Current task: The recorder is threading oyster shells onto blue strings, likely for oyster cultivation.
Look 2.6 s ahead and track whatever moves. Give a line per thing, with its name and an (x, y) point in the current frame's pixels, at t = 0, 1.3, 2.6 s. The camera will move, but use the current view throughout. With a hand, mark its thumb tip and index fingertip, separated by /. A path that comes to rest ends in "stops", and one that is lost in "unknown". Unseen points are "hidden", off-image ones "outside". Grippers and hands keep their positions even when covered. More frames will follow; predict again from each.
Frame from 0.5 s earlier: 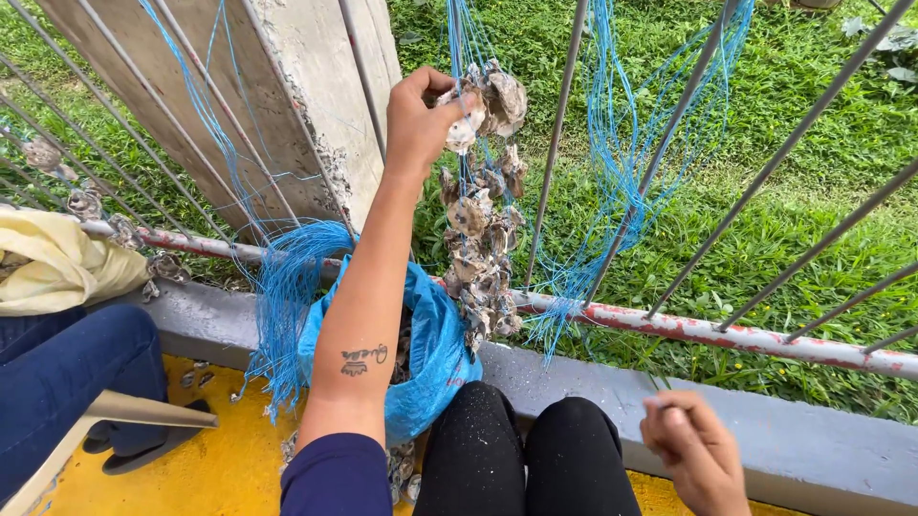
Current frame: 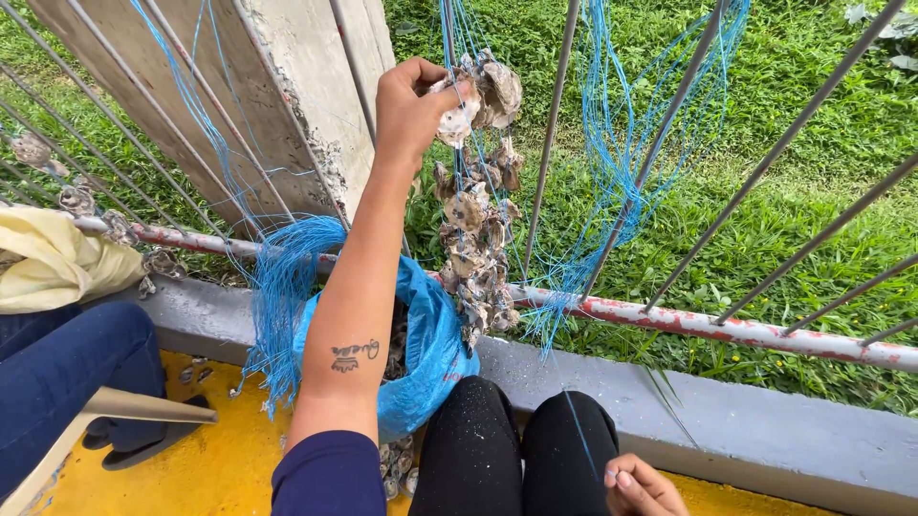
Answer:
single blue string: (577, 421) (570, 419) (552, 401)
left hand: (465, 85)/(451, 83) (371, 241)/(366, 232) (376, 316)/(368, 303)
right hand: (623, 475)/(611, 477) (651, 471)/(635, 461) (596, 439)/(589, 430)

